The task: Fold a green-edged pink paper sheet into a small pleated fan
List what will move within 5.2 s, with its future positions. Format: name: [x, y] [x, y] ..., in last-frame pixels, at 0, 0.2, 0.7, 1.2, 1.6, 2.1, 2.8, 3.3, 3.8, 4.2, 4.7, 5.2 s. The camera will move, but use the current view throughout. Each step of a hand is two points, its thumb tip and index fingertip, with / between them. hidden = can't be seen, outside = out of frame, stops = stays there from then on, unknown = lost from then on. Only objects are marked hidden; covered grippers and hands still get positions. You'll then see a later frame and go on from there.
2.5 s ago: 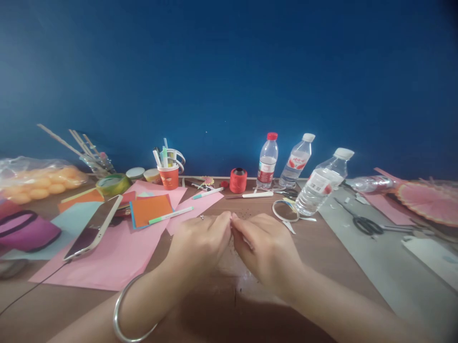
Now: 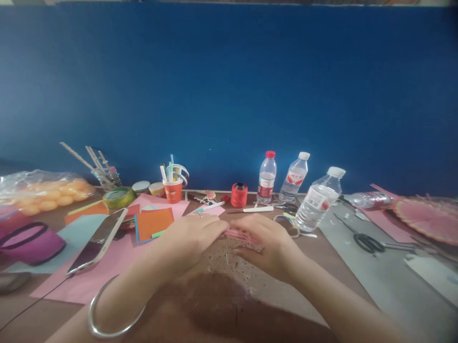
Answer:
green-edged pink pleated paper: [236, 235] [236, 233] [238, 232] [237, 235] [245, 231] [234, 230] [237, 263] [252, 274] [254, 276] [240, 233] [240, 235] [245, 221]
left hand: [214, 234]/[224, 235] [226, 235]/[224, 227] [220, 235]/[219, 227] [219, 231]/[216, 232] [237, 238]/[233, 235] [232, 231]/[237, 215] [240, 240]/[245, 228] [237, 238]/[234, 238] [232, 235]/[234, 237] [226, 225]/[227, 230] [227, 229]/[231, 232] [220, 225]/[224, 226]
right hand: [238, 244]/[232, 228] [243, 242]/[238, 235] [252, 240]/[253, 233] [253, 239]/[253, 237] [247, 219]/[250, 206] [233, 238]/[232, 222] [249, 225]/[241, 227] [240, 233]/[243, 241] [241, 235]/[236, 240] [242, 236]/[236, 231] [247, 241]/[234, 234] [256, 227]/[252, 219]

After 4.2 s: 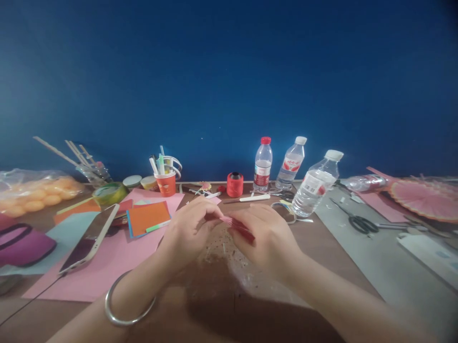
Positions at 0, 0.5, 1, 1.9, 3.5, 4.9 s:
green-edged pink pleated paper: [233, 225] [233, 227] [238, 212] [230, 207] [228, 222] [234, 223]
left hand: [219, 217]/[220, 222] [220, 222]/[224, 224] [212, 218]/[216, 219] [234, 225]/[236, 222] [231, 237]/[231, 244] [234, 231]/[239, 231]
right hand: [235, 227]/[229, 223] [242, 232]/[228, 225] [250, 217]/[245, 209] [234, 214]/[232, 212] [226, 235]/[224, 235] [242, 215]/[244, 219]

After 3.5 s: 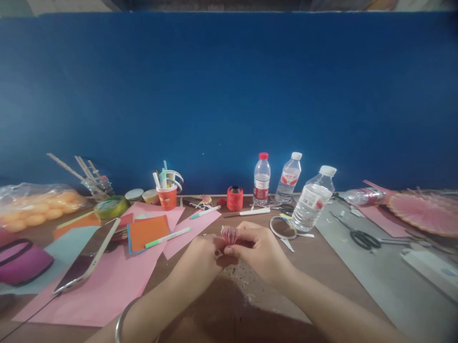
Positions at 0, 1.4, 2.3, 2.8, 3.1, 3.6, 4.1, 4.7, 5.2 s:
green-edged pink pleated paper: [229, 236] [234, 237] [236, 239] [229, 247] [232, 250] [228, 244] [232, 252] [235, 245] [233, 224]
left hand: [232, 252]/[232, 260] [234, 246]/[239, 246] [219, 247]/[225, 247] [224, 247]/[215, 255] [223, 252]/[213, 268] [224, 247]/[229, 243] [224, 255]/[232, 255] [223, 246]/[227, 248] [229, 231]/[231, 248]
right hand: [226, 250]/[224, 250] [242, 229]/[244, 234] [238, 253]/[230, 227] [239, 238]/[240, 246] [240, 241]/[242, 248] [243, 245]/[245, 252] [238, 247]/[245, 255] [243, 243]/[237, 233] [227, 230]/[227, 231]

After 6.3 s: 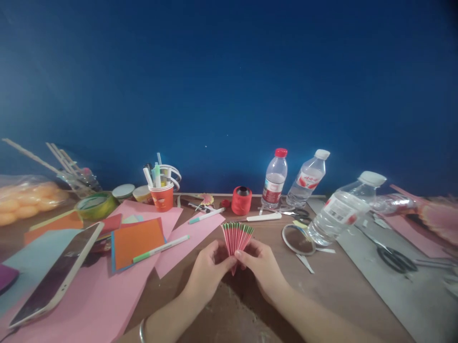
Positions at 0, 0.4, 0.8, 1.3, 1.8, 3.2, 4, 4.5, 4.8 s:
green-edged pink pleated paper: [235, 242] [236, 241] [236, 242] [236, 244] [237, 243] [229, 255] [231, 255] stops
left hand: [240, 255]/[237, 251] [239, 256]/[237, 252] [239, 258]/[237, 251] [239, 260]/[237, 255] [237, 260]/[235, 253] [236, 264]/[232, 264] [240, 266]/[235, 267] unknown
right hand: [235, 251]/[234, 251] [235, 251]/[236, 257] [235, 252]/[234, 254] [237, 250]/[234, 252] [236, 252]/[236, 255] [239, 259]/[238, 257] [238, 260]/[238, 259] [236, 263]/[238, 263] [235, 266]/[238, 264]

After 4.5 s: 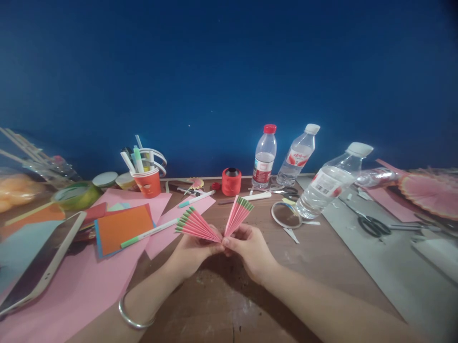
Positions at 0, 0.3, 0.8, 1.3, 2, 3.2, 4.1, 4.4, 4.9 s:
green-edged pink pleated paper: [218, 236] [218, 237] [226, 222] [224, 221] [224, 225] [230, 245] [220, 236] [227, 230] [229, 226]
right hand: [221, 241]/[224, 241] [222, 244]/[225, 242] [222, 244]/[226, 244] [225, 238]/[222, 239] [223, 242]/[220, 244] [237, 229]/[240, 227] [238, 230]/[248, 231] [243, 222]/[251, 224] [248, 214]/[257, 218]

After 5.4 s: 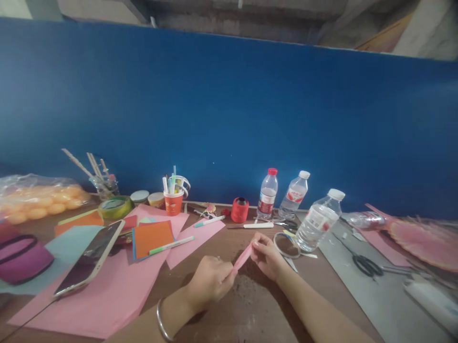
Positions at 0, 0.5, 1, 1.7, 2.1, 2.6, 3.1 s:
green-edged pink pleated paper: [243, 256] [233, 253] [231, 246] stops
left hand: [234, 268]/[226, 283] [226, 257]/[219, 263] [235, 280]/[244, 264] [233, 274]/[243, 267] [234, 274]/[242, 268] [236, 274]/[243, 268] [233, 272]/[240, 268]
right hand: [254, 241]/[257, 245] [252, 224]/[253, 220] [238, 215]/[242, 215] [242, 208]/[242, 213] [242, 197]/[240, 201] [256, 174]/[254, 178] [266, 148]/[265, 153]

